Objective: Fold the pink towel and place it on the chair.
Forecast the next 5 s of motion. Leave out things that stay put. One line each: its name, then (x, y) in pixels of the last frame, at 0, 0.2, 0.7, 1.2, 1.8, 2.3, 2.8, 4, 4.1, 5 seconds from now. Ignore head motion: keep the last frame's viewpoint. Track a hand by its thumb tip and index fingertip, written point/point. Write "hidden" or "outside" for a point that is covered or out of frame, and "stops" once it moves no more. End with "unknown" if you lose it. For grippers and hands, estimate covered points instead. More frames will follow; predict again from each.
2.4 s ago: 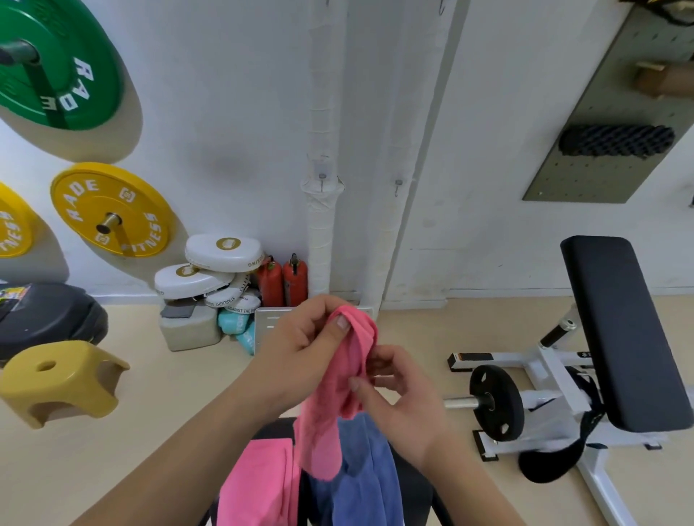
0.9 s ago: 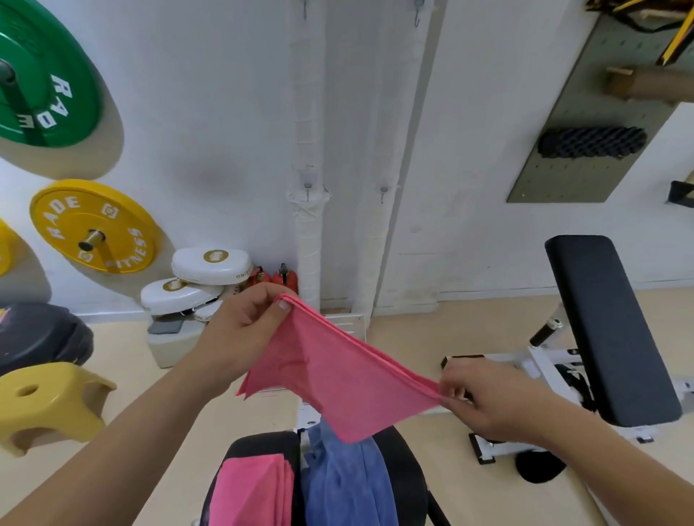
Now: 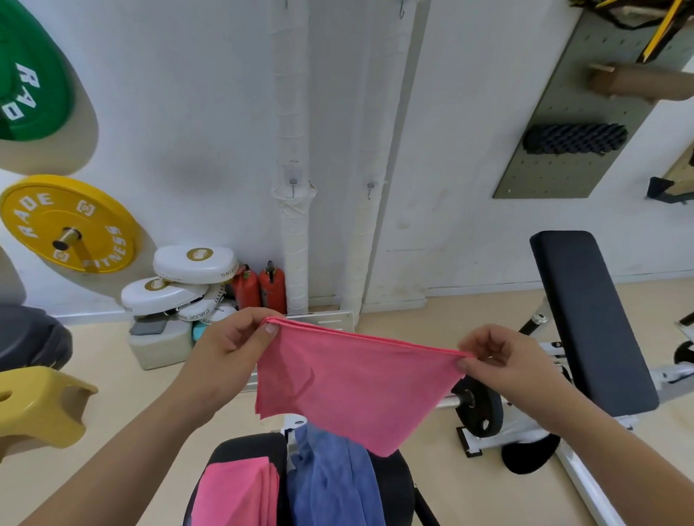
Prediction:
pink towel: (356, 382) (348, 366) (355, 425) (385, 451) (478, 463) (522, 462) (489, 458) (303, 466) (289, 478) (224, 489)
left hand: (270, 322)/(286, 321) (271, 315)/(286, 312) (295, 361)/(304, 371) (379, 409)/(396, 389) (469, 418)/(491, 414) (474, 514)/(463, 502) (414, 433)/(418, 435) (292, 432)/(311, 429) (265, 430)/(296, 437) (191, 500)/(187, 499)
right hand: (459, 364)/(459, 355) (463, 350)/(459, 353) (416, 362)/(413, 369) (386, 407)/(376, 428) (482, 438)/(471, 418) (543, 388)/(542, 394) (572, 406)/(565, 419) (299, 453)/(316, 438) (284, 460)/(299, 446) (260, 472)/(255, 455)

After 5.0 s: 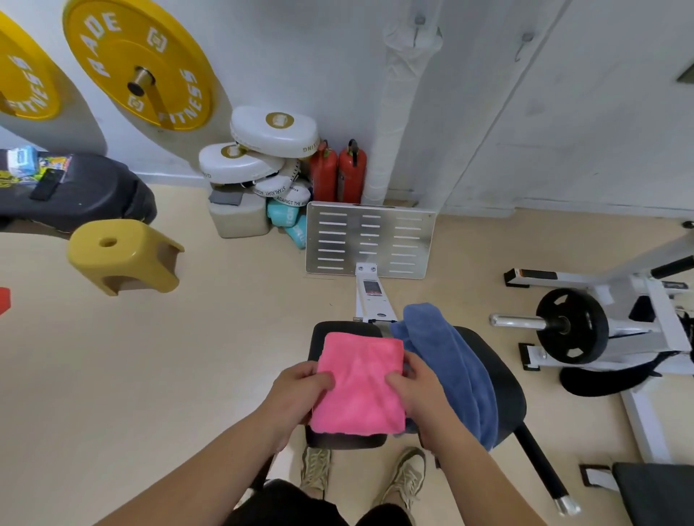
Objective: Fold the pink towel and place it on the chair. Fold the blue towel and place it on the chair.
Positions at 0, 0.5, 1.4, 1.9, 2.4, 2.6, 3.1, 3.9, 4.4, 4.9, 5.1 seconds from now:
pink towel: (360, 383) (358, 395) (377, 393) stops
blue towel: (453, 371) (453, 371) (453, 378) (475, 380) (556, 408) (581, 419) outside outside outside outside outside
left hand: (330, 386)/(329, 387) (331, 416)/(349, 383) (411, 417)/(414, 407) (455, 416)/(450, 413) (509, 399)/(506, 415) (513, 379)/(513, 394) outside outside/(685, 377) outside outside (692, 299)/outside
right hand: (393, 373)/(385, 356) (385, 386)/(389, 369) (465, 400)/(470, 391) (502, 414)/(507, 421) (577, 388)/(579, 400) (592, 391)/(601, 401) outside outside outside outside outside

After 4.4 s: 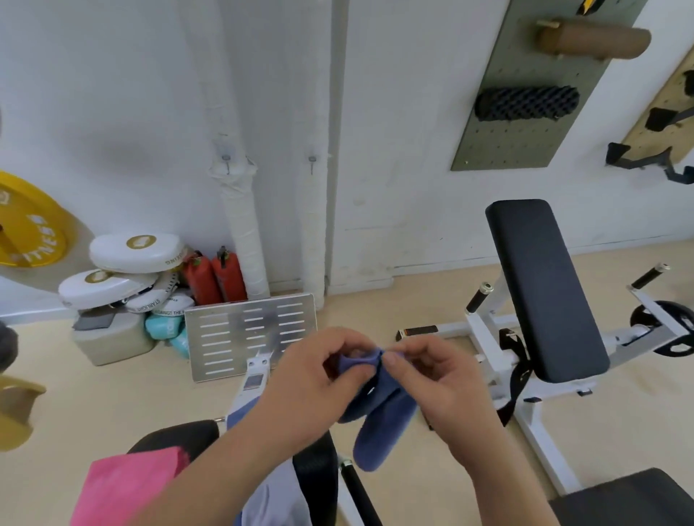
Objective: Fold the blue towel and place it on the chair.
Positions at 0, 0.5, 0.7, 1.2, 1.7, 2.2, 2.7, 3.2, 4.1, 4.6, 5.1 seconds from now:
blue towel: (380, 410) (357, 422) (342, 388) (318, 405) (224, 428) (172, 482) (194, 461) (238, 440) (317, 406) (289, 445) (266, 492)
left hand: (366, 366)/(377, 348) (321, 341)/(330, 344) (294, 324)/(301, 327) (297, 368)/(287, 373) (234, 373)/(240, 371) (199, 417)/(216, 410) (225, 391)/(232, 391) (208, 294)/(215, 294) (192, 305)/(209, 306) (245, 377)/(250, 388) (282, 443)/(303, 435)
right hand: (385, 359)/(388, 360) (390, 406)/(393, 407) (402, 413)/(404, 423) (331, 365)/(336, 368) (259, 391)/(251, 386) (213, 422)/(196, 415) (256, 425)/(242, 398) (297, 437)/(333, 434) (465, 338)/(445, 353) (347, 402)/(340, 418) (287, 442)/(261, 463)

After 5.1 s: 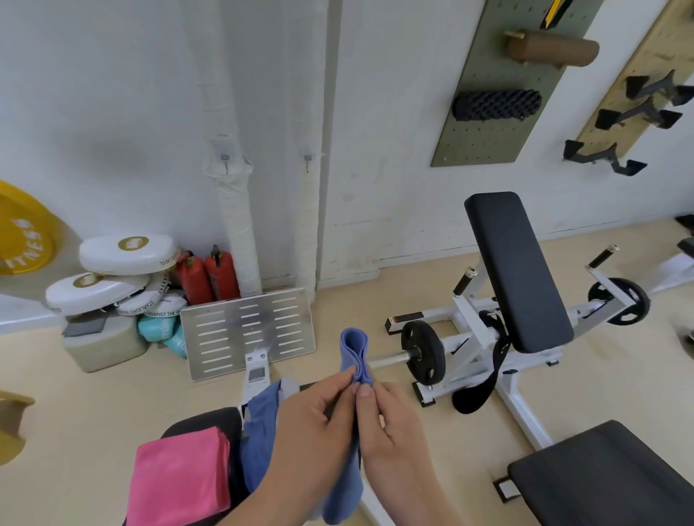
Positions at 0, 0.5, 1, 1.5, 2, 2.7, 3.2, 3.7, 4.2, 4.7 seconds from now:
blue towel: (351, 423) (346, 412) (361, 455) (390, 413) (324, 442) (237, 451) (193, 477) (157, 465) (163, 466) (174, 468)
left hand: (356, 388)/(374, 379) (337, 368)/(360, 360) (368, 413)/(368, 386) (321, 422)/(320, 416) (280, 398)/(280, 414) (242, 465)/(263, 425) (179, 468)/(192, 468) (135, 470)/(133, 473) (147, 511)/(166, 459) outside/(167, 492)
right hand: (358, 387)/(343, 404) (361, 400)/(351, 369) (382, 359)/(385, 369) (475, 344)/(472, 353) (371, 389)/(372, 397) (244, 416)/(261, 421) (225, 415)/(228, 426) (189, 439)/(185, 432) (179, 477)/(186, 424) (182, 498)/(193, 430)

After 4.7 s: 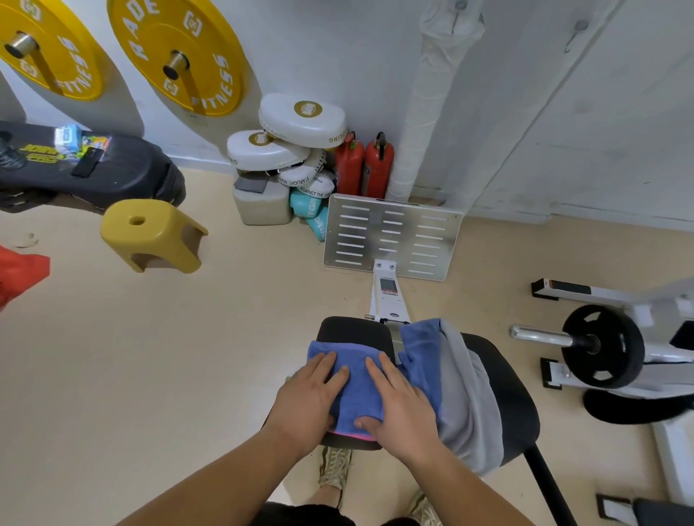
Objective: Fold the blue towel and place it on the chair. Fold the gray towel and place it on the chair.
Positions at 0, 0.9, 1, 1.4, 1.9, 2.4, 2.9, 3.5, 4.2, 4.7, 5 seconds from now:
gray towel: (468, 399) (561, 433) (601, 448) outside outside hidden hidden hidden hidden hidden hidden
blue towel: (421, 360) (438, 378) (442, 379) (441, 379) (455, 404) (510, 470) stops
left hand: (324, 462)/(338, 399) (454, 464)/(447, 449) (468, 464)/(458, 447) (470, 442)/(456, 402) (495, 477)/(467, 434) outside outside outside outside outside (662, 443)/(677, 433)
right hand: (354, 416)/(370, 353) (517, 437)/(531, 443) (542, 444)/(556, 451) (682, 463)/outside (683, 475)/outside outside outside outside outside outside outside

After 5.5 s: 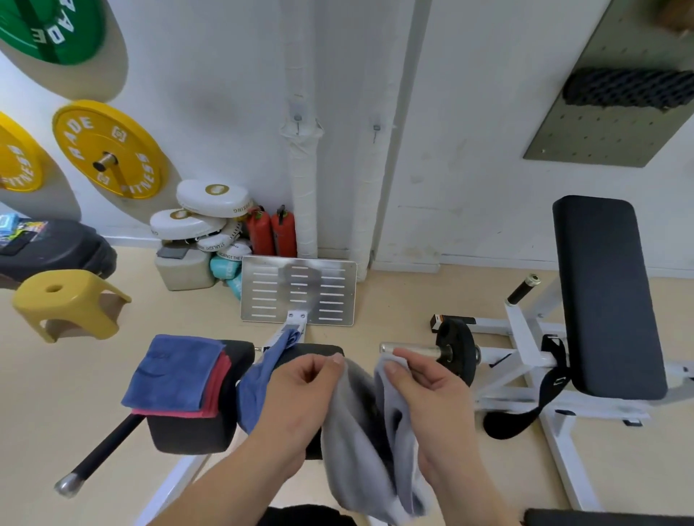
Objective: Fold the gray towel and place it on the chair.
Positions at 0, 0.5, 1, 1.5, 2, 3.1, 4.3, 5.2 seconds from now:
gray towel: (371, 439) (352, 425) (347, 474) (334, 452) (355, 464) (338, 413) (231, 292) (321, 281)
left hand: (336, 355)/(343, 376) (351, 401)/(371, 405) (360, 412)/(360, 403) (343, 390)/(363, 400) (345, 404)/(368, 388) (337, 391)/(334, 385) (236, 284)/(214, 275) (257, 322)/(240, 310)
right hand: (389, 366)/(392, 350) (360, 394)/(359, 388) (366, 406)/(343, 399) (352, 422)/(348, 406) (366, 396)/(366, 407) (349, 352)/(337, 369) (259, 243)/(249, 255) (372, 221)/(373, 243)

